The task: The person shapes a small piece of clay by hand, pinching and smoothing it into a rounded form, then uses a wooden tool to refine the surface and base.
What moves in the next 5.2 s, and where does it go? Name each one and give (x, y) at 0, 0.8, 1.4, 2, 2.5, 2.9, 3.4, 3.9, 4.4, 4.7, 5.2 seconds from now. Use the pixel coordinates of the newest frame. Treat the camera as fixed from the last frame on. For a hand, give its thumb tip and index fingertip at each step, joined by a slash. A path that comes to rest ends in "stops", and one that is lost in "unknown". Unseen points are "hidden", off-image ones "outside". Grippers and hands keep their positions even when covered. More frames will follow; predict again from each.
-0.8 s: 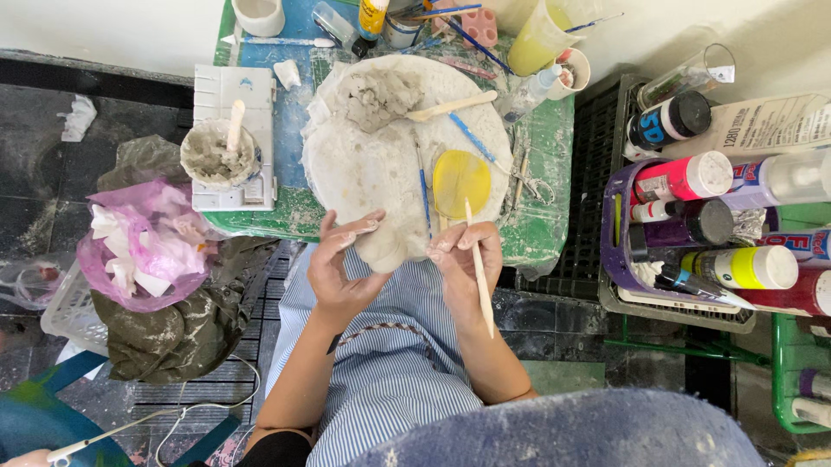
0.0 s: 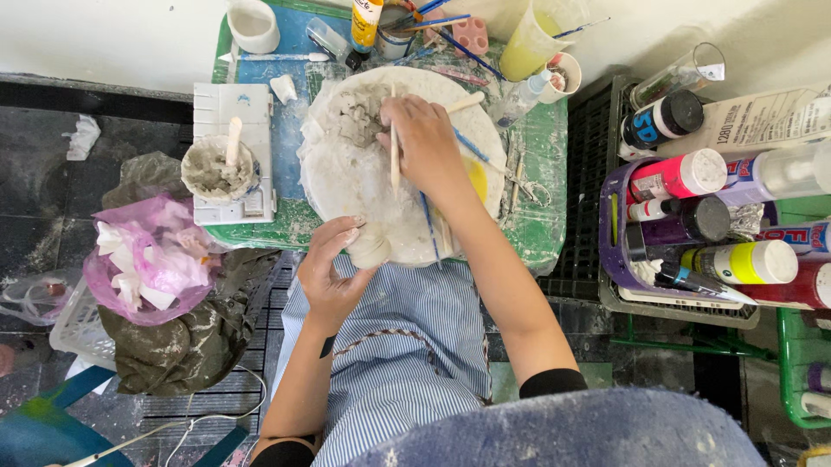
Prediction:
small grey clay piece: (373, 243) (393, 259) (403, 255) (398, 257) (397, 257) (396, 252) (396, 252) (391, 249) stops
pointed wooden modelling tool: (395, 140) (458, 240) (458, 249) (447, 298) (434, 308) (452, 300) (460, 295) (445, 307) (460, 292) (443, 301) (450, 290)
left hand: (383, 257)/(352, 232) (402, 266)/(378, 252) (401, 265)/(396, 251) (404, 264)/(387, 256) (402, 265)/(384, 253) (400, 257)/(385, 251) (402, 258)/(386, 252) (400, 254)/(369, 241) (398, 253)/(364, 247) (394, 252)/(374, 247) (394, 253)/(366, 247)
right hand: (382, 138)/(388, 117) (420, 258)/(424, 225) (414, 262)/(427, 232) (417, 280)/(433, 275) (405, 293)/(421, 288) (426, 289)/(436, 277) (433, 282)/(439, 271) (426, 293)/(434, 283) (432, 261)/(451, 258) (417, 275)/(434, 277) (424, 263)/(444, 260)

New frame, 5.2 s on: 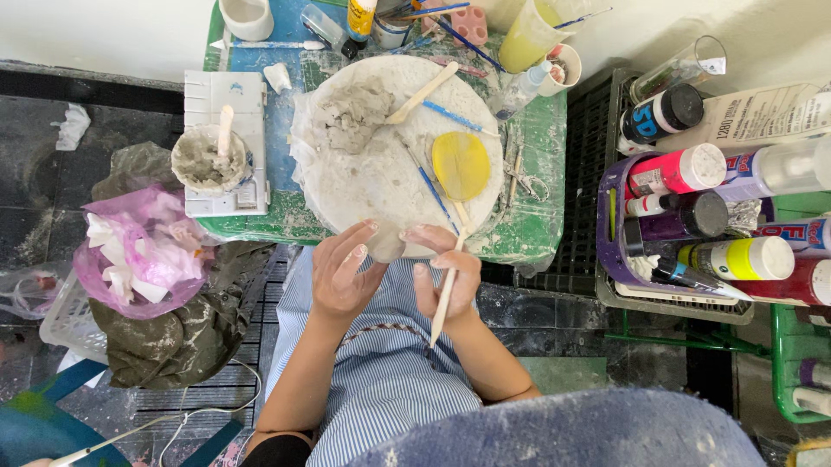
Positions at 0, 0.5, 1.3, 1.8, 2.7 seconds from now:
small grey clay piece: (386, 243) (395, 247) (389, 229) (396, 255) (404, 254)
pointed wooden modelling tool: (447, 288) (438, 290) (420, 253) (452, 261) (449, 294)
left hand: (389, 249)/(360, 244) (400, 263)/(376, 237) (373, 239)/(374, 215) (401, 266)/(391, 235) (398, 258)/(403, 251)
right hand: (419, 261)/(440, 258) (412, 273)/(431, 268) (368, 255)/(411, 222) (403, 278)/(430, 229) (407, 292)/(447, 273)

